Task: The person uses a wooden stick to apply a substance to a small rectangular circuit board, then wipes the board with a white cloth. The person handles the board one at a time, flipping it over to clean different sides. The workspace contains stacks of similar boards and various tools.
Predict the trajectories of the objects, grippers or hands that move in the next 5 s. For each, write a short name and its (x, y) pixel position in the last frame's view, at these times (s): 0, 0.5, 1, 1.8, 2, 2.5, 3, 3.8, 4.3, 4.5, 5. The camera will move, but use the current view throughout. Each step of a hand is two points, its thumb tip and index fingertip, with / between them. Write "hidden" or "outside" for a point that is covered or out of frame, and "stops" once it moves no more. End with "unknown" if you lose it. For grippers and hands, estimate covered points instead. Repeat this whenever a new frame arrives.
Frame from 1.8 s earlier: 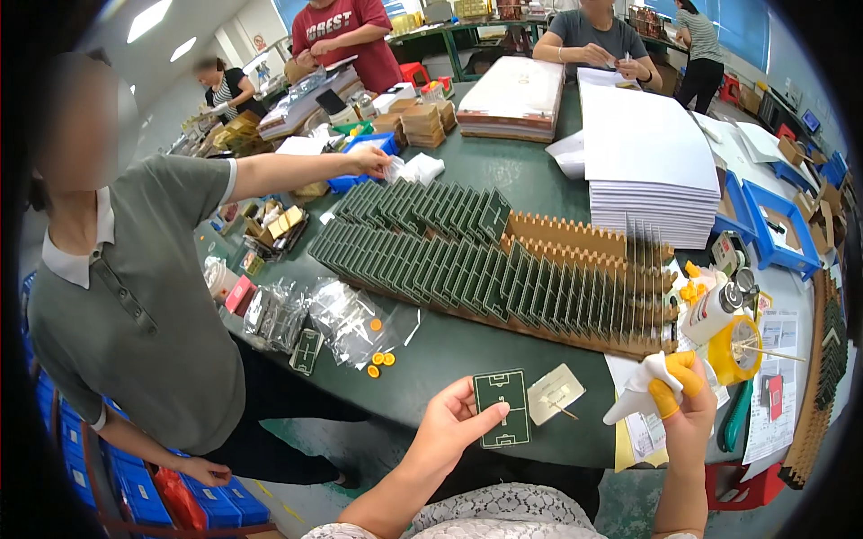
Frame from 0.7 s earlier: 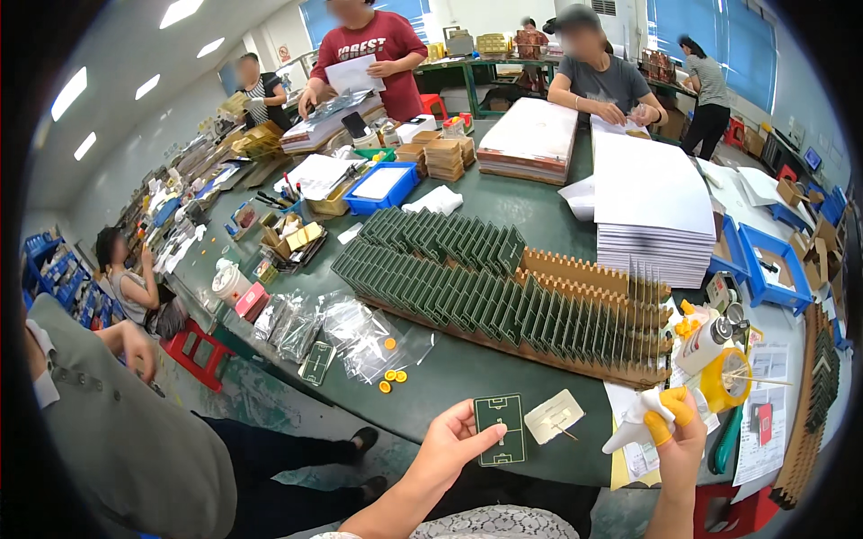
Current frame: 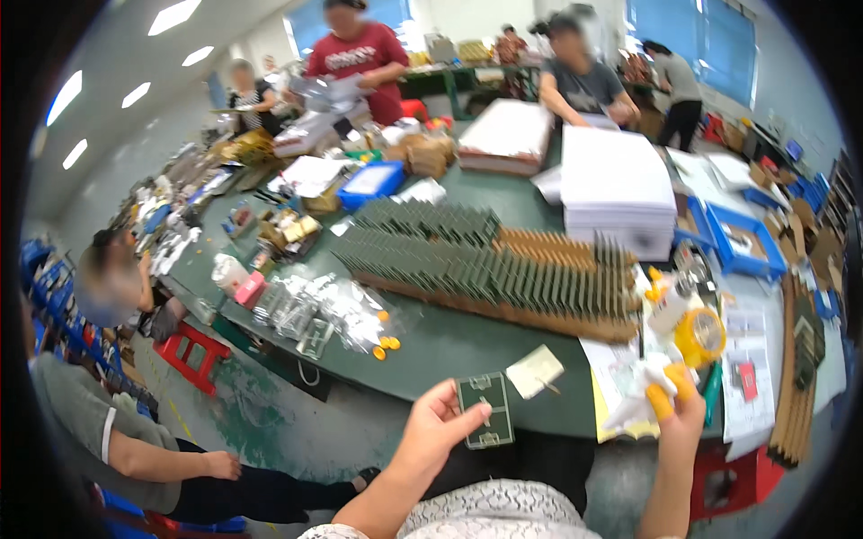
green rectangular board with soccer-field pattern: (485, 411) (486, 412) (497, 418) (529, 399) (532, 401) (548, 416) (534, 406) (523, 385) stops
white wiping cloth: (643, 387) (596, 390) (591, 387) (596, 369) (600, 367) (616, 368) stops
left hand: (486, 411)/(486, 386) (488, 409)/(489, 388) (501, 416)/(503, 395) (531, 400)/(534, 382) (534, 402)/(536, 386) (541, 424)/(546, 411) (531, 416)/(543, 396) (525, 392)/(522, 383) (523, 388)/(522, 378) stops
right hand: (647, 394)/(652, 375) (604, 387)/(607, 362) (593, 403)/(584, 383) (595, 391)/(582, 372) (606, 387)/(591, 364) (624, 367)/(623, 347) (631, 372)/(635, 350) (631, 367)/(635, 344) stops

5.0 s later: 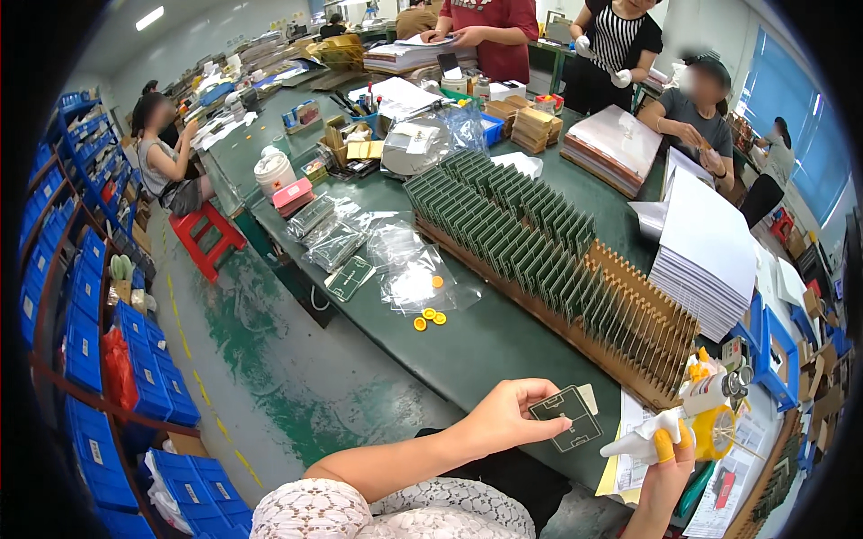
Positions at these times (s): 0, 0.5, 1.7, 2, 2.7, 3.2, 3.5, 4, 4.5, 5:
green rectangular board with soccer-field pattern: (565, 419) (561, 417) (574, 414) (594, 409) (617, 403) (594, 401) (581, 396) (556, 393) (571, 413) (577, 415)
white wiping cloth: (645, 438) (645, 437) (649, 439) (666, 449) (677, 449) (665, 446) (666, 442) (638, 433) (624, 436) (630, 439)
left hand: (569, 424)/(568, 413) (564, 422)/(564, 413) (577, 420)/(576, 409) (596, 417)/(593, 407) (619, 409)/(614, 400) (597, 408)/(593, 399) (585, 403)/(582, 392) (557, 398)/(560, 383) (571, 412)/(578, 393) (580, 414)/(583, 398)
right hand: (658, 437)/(670, 415) (662, 435)/(670, 414) (658, 436)/(666, 416) (677, 446)/(689, 426) (686, 446)/(696, 427) (677, 444)/(689, 425) (678, 444)/(694, 421) (642, 443)/(653, 426) (621, 451)/(634, 427) (630, 450)/(642, 432)

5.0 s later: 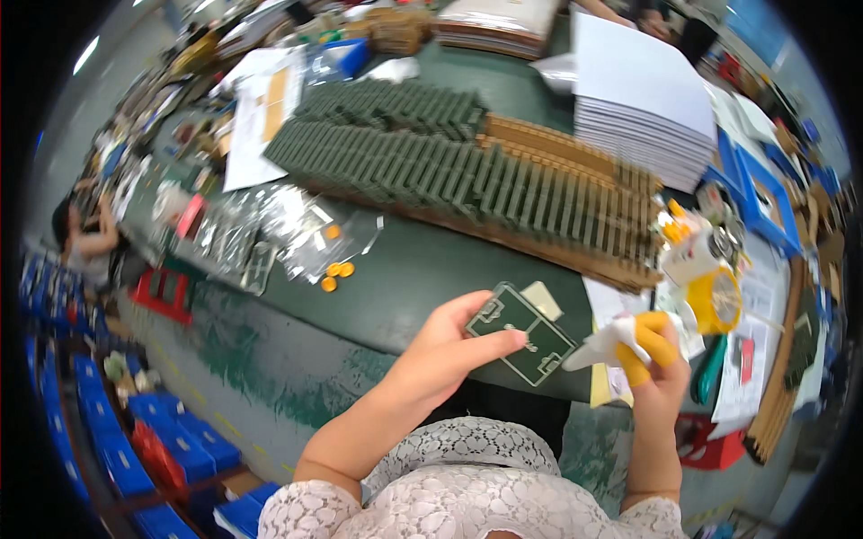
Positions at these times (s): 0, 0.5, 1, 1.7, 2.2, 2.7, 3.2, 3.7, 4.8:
green rectangular board with soccer-field pattern: (522, 334) (510, 339) (517, 339) (522, 346) (538, 362) (544, 365) (534, 354) (505, 313) (468, 315)
white wiping cloth: (607, 342) (591, 343) (616, 341) (611, 358) (594, 333) (580, 318) (581, 326) (607, 338) (679, 344)
left hand: (523, 335)/(526, 309) (507, 339)/(514, 307) (515, 342)/(521, 311) (527, 346)/(530, 319) (547, 366)/(548, 342) (551, 368)/(549, 349) (543, 358)/(542, 336) (502, 313)/(510, 289) (461, 315)/(466, 283)
right hand: (612, 355)/(619, 333) (598, 350)/(599, 319) (605, 369)/(605, 349) (589, 384)/(616, 372) (582, 364)/(596, 351) (573, 351)/(581, 341) (575, 359)/(579, 350) (598, 361)/(602, 347) (712, 297)/(691, 290)

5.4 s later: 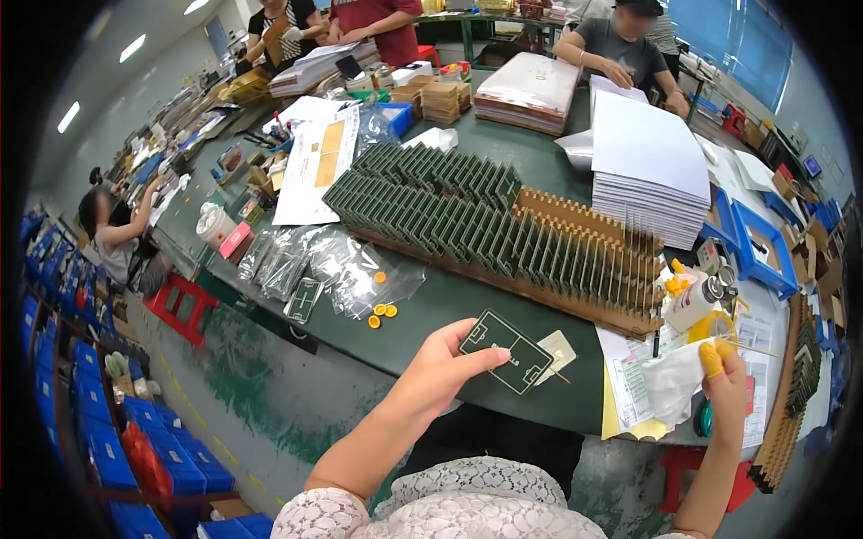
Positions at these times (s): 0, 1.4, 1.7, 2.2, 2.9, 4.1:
green rectangular board with soccer-field pattern: (507, 352) (461, 342) (473, 346) (477, 354) (341, 243) (369, 267)
white wiping cloth: (674, 377) (670, 374) (642, 389) stops
left hand: (503, 356)/(508, 331) (461, 340)/(461, 315) (471, 342)/(470, 316) (475, 349)/(462, 324) (332, 244)/(327, 242) (360, 270)/(362, 268)
right hand: (702, 349)/(695, 357) (681, 384)/(688, 378) (646, 418)/(654, 399) (664, 396)/(669, 384) (670, 395)/(673, 378) (677, 377)/(682, 351)

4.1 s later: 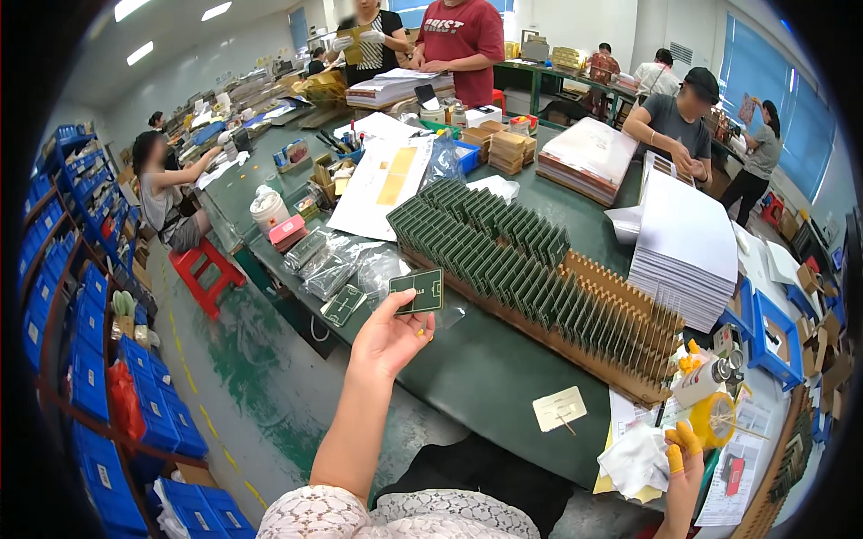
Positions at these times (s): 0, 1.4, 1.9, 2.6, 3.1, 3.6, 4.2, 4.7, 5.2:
green rectangular board with soccer-field pattern: (417, 291) (401, 293) (413, 301) (426, 305) (423, 307) (426, 307) (430, 308) stops
white wiping cloth: (636, 459) (648, 452) (672, 451) (685, 434) (655, 470) (686, 442) (634, 450) (676, 446) (645, 457)
right hand: (671, 449)/(680, 425) (664, 460)/(672, 454) (704, 444)/(709, 434) (723, 432)/(729, 422) (697, 467)/(700, 462) (726, 448)/(724, 444) (641, 453)/(646, 443) (709, 444)/(709, 436) (679, 444)/(684, 432)

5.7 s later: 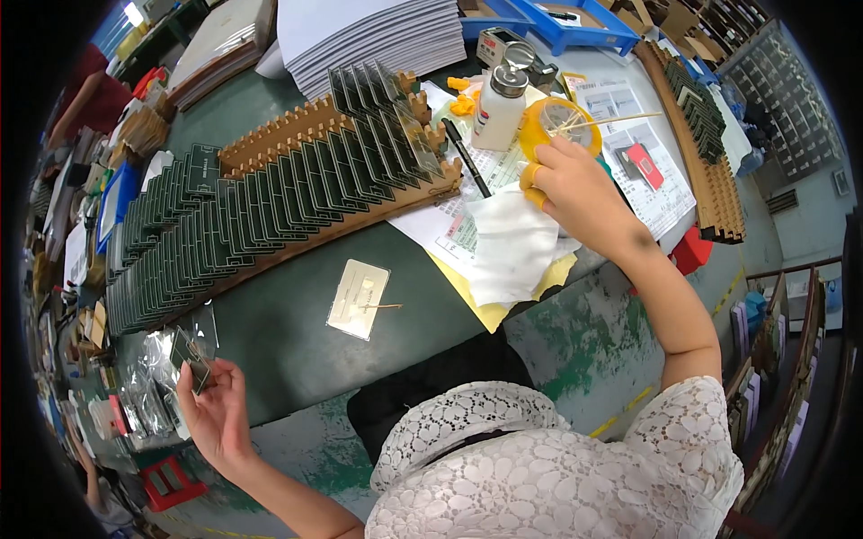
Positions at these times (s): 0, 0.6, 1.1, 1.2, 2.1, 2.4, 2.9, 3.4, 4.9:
green rectangular board with soccer-field pattern: (190, 360) (193, 363) (195, 363) (194, 362) (330, 356) (342, 354) (386, 369) (408, 378) (381, 375)
white wiping cloth: (512, 245) (513, 245) (534, 236) (539, 241) (537, 74) (539, 70) (466, 240) (415, 300) (465, 248)
left hand: (183, 370)/(185, 369) (185, 373)/(187, 373) (187, 372)/(187, 371) (187, 370)/(186, 368) (327, 357)/(324, 327) (342, 355)/(338, 334) (391, 376)/(387, 346) (420, 380)/(420, 355) (391, 380)/(383, 346)
right hand: (538, 193)/(531, 179) (549, 222)/(550, 204) (572, 206)/(526, 184) (571, 195)/(535, 173) (550, 91)/(536, 76) (555, 88)/(535, 72) (490, 251)/(472, 239) (436, 323)/(426, 323) (485, 228)/(465, 212)

